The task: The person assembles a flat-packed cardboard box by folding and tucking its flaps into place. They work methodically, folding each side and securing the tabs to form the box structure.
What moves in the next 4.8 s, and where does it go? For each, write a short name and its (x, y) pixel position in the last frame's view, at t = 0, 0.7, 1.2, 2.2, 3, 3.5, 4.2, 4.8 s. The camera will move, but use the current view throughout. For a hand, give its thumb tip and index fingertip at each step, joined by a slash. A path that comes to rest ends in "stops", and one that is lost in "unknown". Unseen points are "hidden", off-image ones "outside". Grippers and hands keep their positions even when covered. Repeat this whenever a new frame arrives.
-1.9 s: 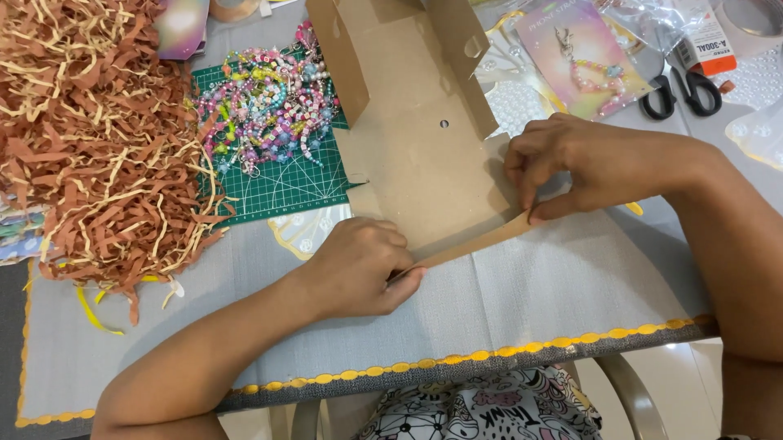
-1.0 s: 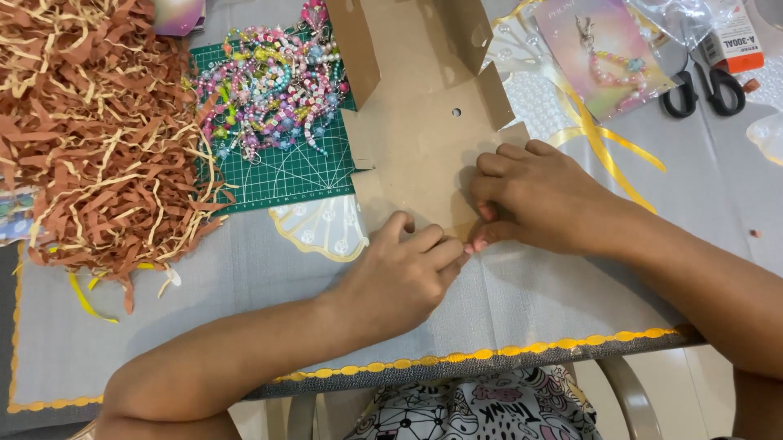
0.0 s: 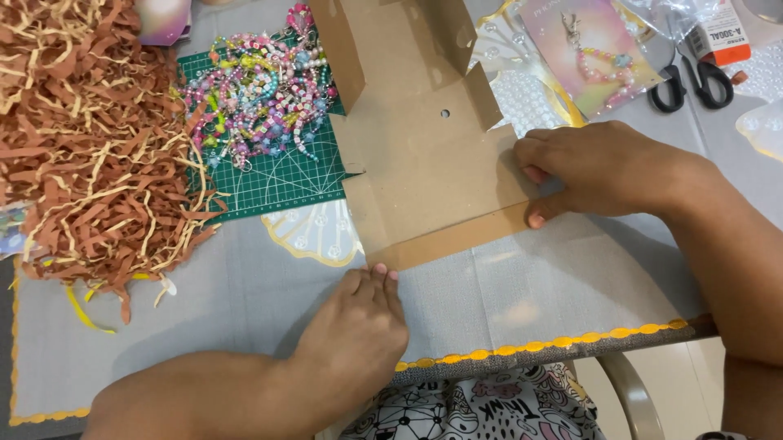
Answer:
brown cardboard box: (417, 116) (413, 113) (413, 117) (381, 91) stops
left hand: (384, 317)/(393, 274) (435, 312)/(414, 249) (434, 284)/(415, 224) (460, 281)/(444, 234) (459, 278)/(454, 222) (459, 279)/(461, 231) (455, 277)/(447, 242) (456, 274)/(453, 227)
right hand: (532, 222)/(552, 186) (507, 236)/(516, 199) (548, 237)/(534, 198) (503, 210)/(475, 210) (498, 196)/(485, 190) (496, 206)/(489, 189) (483, 221)/(487, 210) (461, 221)/(468, 213)

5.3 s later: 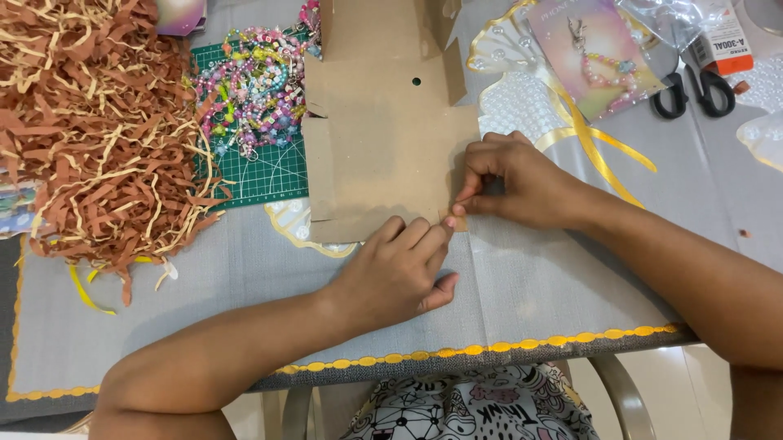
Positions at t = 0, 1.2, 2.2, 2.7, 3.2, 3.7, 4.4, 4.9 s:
brown cardboard box: (389, 88) (391, 95) (389, 97) (392, 93) (388, 94) (428, 98) (436, 85) (452, 72)
left hand: (457, 275)/(447, 235) (328, 218)/(332, 210) (342, 238)/(344, 213) (361, 245)/(358, 198) (330, 233)/(352, 203) (443, 223)/(453, 220) (279, 92)/(242, 15) (261, 59)/(262, 52)
right hand: (458, 209)/(465, 204) (458, 221)/(465, 212) (458, 223)/(467, 214) (460, 222)/(480, 215) (463, 227)/(468, 209) (445, 218)/(438, 181) (530, 160)/(514, 181) (593, 111)/(587, 108)

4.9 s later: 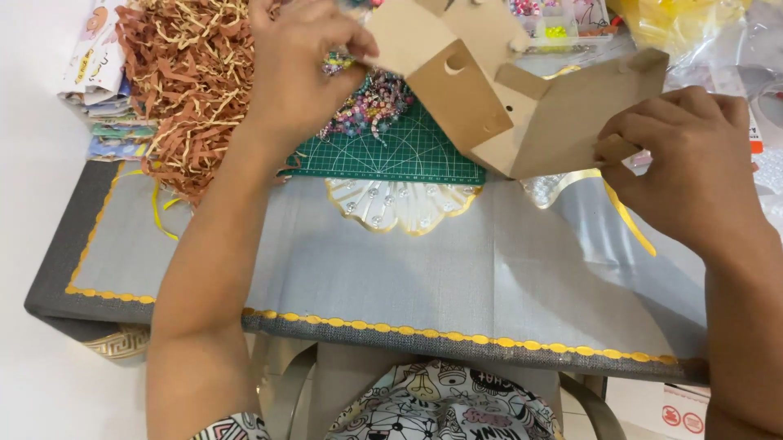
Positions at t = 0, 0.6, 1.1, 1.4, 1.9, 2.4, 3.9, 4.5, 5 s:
brown cardboard box: (508, 100) (444, 157) (454, 165) (437, 171) (443, 156) (439, 154) (444, 145) stops
left hand: (365, 63)/(370, 56) (498, 292)/(497, 267) (311, 178)/(372, 160) (330, 209)/(353, 208) (340, 254)/(387, 177) (348, 251)/(347, 241) (401, 204)/(393, 179) (397, 217)/(429, 209) (377, 219)/(394, 221)
right hand: (617, 157)/(613, 152) (531, 232)/(472, 199) (554, 220)/(548, 226) (557, 226)/(543, 221) (582, 231)/(521, 172) (555, 271)/(507, 238) (531, 208)/(535, 174) (504, 223)/(471, 200) (480, 237)/(472, 228)

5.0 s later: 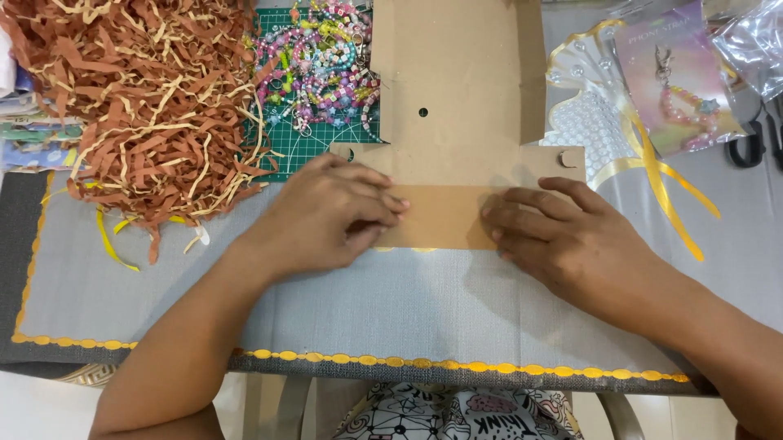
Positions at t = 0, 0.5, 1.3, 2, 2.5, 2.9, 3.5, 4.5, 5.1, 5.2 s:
brown cardboard box: (456, 132) (454, 125) (447, 129) (433, 145) (406, 103) (417, 99) (417, 96) stops
left hand: (379, 226)/(399, 227) (348, 229)/(379, 206) (299, 161)/(346, 141) (381, 179)/(392, 160) (366, 164)/(370, 169) (451, 193)/(465, 156) (463, 163)/(474, 186) (457, 186)/(460, 128) (420, 153)/(453, 122) (382, 141)/(416, 90)
right hand: (506, 248)/(495, 235) (526, 243)/(526, 224) (600, 217)/(559, 242) (521, 267)/(482, 258) (605, 191)/(551, 174) (599, 186)/(550, 186) (573, 155)/(589, 130) (531, 162)/(519, 157) (542, 159)/(534, 172) (544, 156)/(538, 169)

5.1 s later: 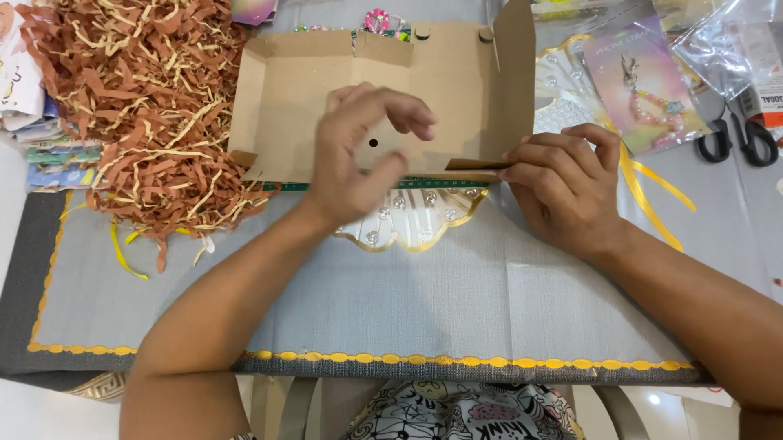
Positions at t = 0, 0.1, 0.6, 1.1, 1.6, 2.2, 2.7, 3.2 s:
brown cardboard box: (399, 105) (401, 104) (404, 105) (405, 97) (415, 94) (409, 101) stops
left hand: (402, 157)/(429, 128) (367, 147)/(396, 102) (357, 196)/(367, 183) (385, 139)/(392, 123) (456, 151)/(456, 137) (475, 144)/(472, 153) (467, 150)/(489, 153) (469, 156)/(484, 162)
right hand: (516, 161)/(509, 172) (518, 158)/(513, 170) (515, 148)/(516, 163) (515, 149)/(516, 160) (506, 156)/(509, 170) (513, 153)/(514, 171) (509, 159)/(520, 187) (516, 159)/(520, 185)

